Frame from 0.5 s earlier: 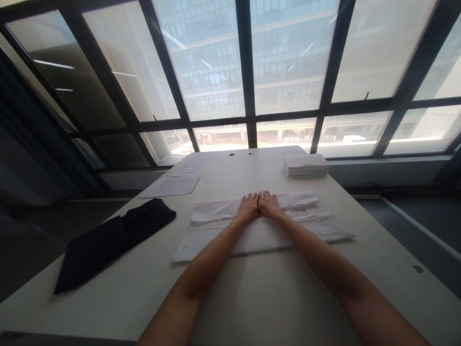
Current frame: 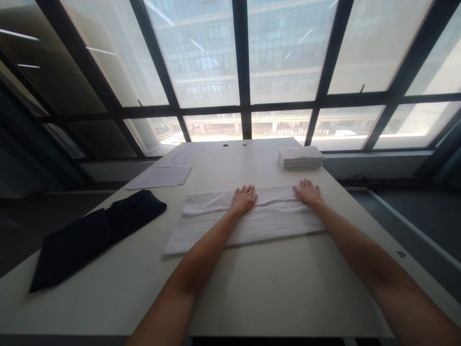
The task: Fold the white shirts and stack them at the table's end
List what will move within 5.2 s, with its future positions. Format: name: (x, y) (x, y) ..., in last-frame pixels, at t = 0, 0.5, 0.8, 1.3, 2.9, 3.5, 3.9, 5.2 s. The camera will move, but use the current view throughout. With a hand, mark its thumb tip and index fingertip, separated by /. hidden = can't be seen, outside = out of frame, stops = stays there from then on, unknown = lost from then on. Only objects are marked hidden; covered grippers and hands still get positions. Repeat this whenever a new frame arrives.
white shirt: (252, 215) (252, 215) (252, 215) (252, 215) (252, 215) (253, 216) (255, 215) (241, 214)
left hand: (256, 196)/(255, 187) (258, 196)/(258, 188) (255, 197)/(252, 189) (198, 203)/(196, 196) unknown
right hand: (296, 186)/(303, 181) (258, 192)/(258, 186) (260, 192)/(263, 185) (260, 193)/(263, 186) (281, 193)/(281, 186) (311, 189)/(314, 192) (309, 189)/(311, 197) (279, 190)/(274, 184)

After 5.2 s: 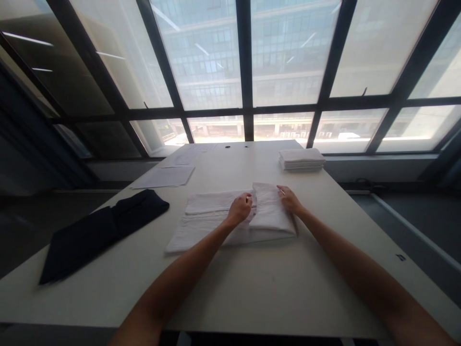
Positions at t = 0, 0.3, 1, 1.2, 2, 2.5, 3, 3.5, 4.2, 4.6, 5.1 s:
left hand: (250, 198)/(253, 196) (260, 208)/(256, 199) (249, 199)/(252, 199) (250, 199)/(253, 200) (256, 186)/(257, 191) (277, 199)/(278, 191) (274, 203)/(271, 193) (273, 201)/(271, 192) (262, 195)/(259, 188) (261, 195)/(259, 188) (245, 187)/(247, 178)
right hand: (280, 191)/(275, 185) (278, 193)/(274, 188) (299, 228)/(280, 211) (301, 230)/(279, 215) (301, 231)/(276, 220) (291, 241)/(274, 224) (279, 217)/(274, 206) (273, 193)/(274, 186) (255, 229)/(260, 209) (259, 223)/(253, 215) (270, 215)/(267, 204)

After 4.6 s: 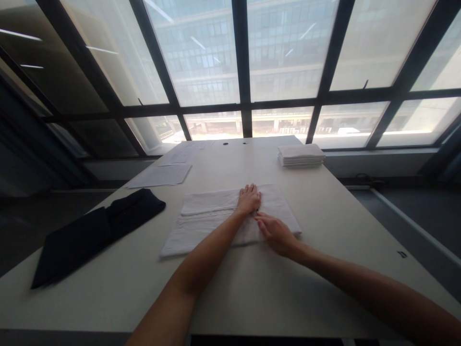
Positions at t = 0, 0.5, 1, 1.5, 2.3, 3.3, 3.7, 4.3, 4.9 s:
white shirt: (236, 215) (236, 215) (236, 215) (236, 215) (236, 215) (231, 218) (231, 218) (251, 214) (254, 213)
left hand: (259, 193)/(257, 186) (243, 185)/(245, 176) (260, 194)/(258, 187) (259, 195)/(258, 187) (229, 199)/(225, 191) (184, 221)/(177, 223) (189, 220)/(193, 211) (247, 213)/(247, 203) (255, 211)/(254, 201)
right hand: (257, 221)/(251, 214) (268, 213)/(266, 202) (269, 213)/(271, 200) (269, 187)/(275, 181) (255, 203)/(257, 192) (257, 203)/(258, 193) (257, 203)/(258, 194) (256, 203)/(258, 194) (256, 204)/(253, 195)

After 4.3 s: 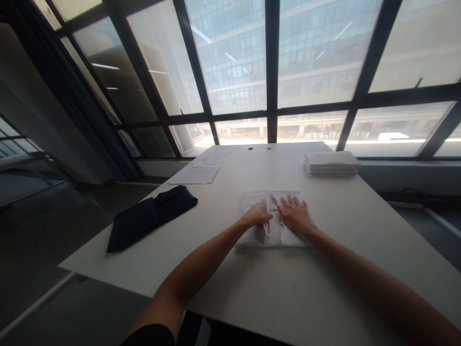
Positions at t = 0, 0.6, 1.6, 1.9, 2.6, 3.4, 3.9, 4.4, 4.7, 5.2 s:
left hand: (270, 216)/(271, 207) (279, 216)/(278, 205) (248, 192)/(250, 188) (244, 191)/(246, 188) (273, 206)/(273, 196) (280, 223)/(278, 205) (276, 218)/(278, 206) (279, 217)/(281, 207) (284, 214)/(280, 206) (280, 204)/(276, 195)
right hand: (280, 207)/(282, 198) (280, 208)/(277, 199) (273, 220)/(269, 208) (264, 253)/(254, 227) (255, 242)/(259, 242) (273, 202)/(273, 193) (274, 205)/(271, 198) (277, 227)/(273, 230) (305, 204)/(302, 201) (303, 206)/(303, 208)

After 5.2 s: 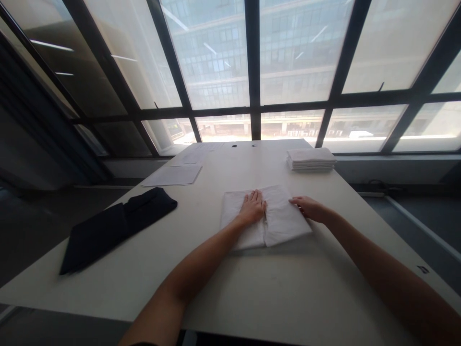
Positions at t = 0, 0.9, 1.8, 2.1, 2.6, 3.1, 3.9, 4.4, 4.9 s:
white shirt: (262, 216) (249, 219) (233, 220) (232, 222) (234, 222) (234, 222) (258, 218) (263, 214) (263, 214)
left hand: (265, 202)/(261, 193) (258, 204)/(259, 199) (223, 197)/(235, 207) (227, 213)/(229, 204) (232, 205)/(240, 197) (232, 198)/(232, 191) (228, 203)/(226, 206) (263, 205)/(265, 195) (256, 203)/(254, 194)
right hand: (287, 202)/(287, 204) (259, 198)/(254, 189) (225, 207)/(223, 213) (229, 217)/(228, 206) (221, 235)/(223, 215) (184, 302)/(194, 256) (274, 221)/(268, 227) (263, 203)/(264, 194) (271, 209)/(274, 199)

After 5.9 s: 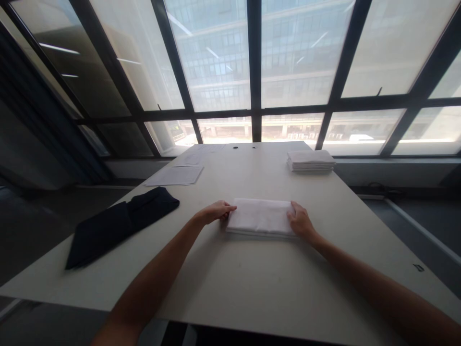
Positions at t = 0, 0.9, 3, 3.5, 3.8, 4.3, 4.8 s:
white shirt: (262, 216) (265, 206) (308, 154) (311, 158) stops
left hand: (240, 209)/(232, 214) (243, 203)/(243, 195) (292, 153)/(292, 154) (291, 159)/(291, 159) unknown
right hand: (289, 211)/(290, 201) (291, 200)/(284, 199) unknown

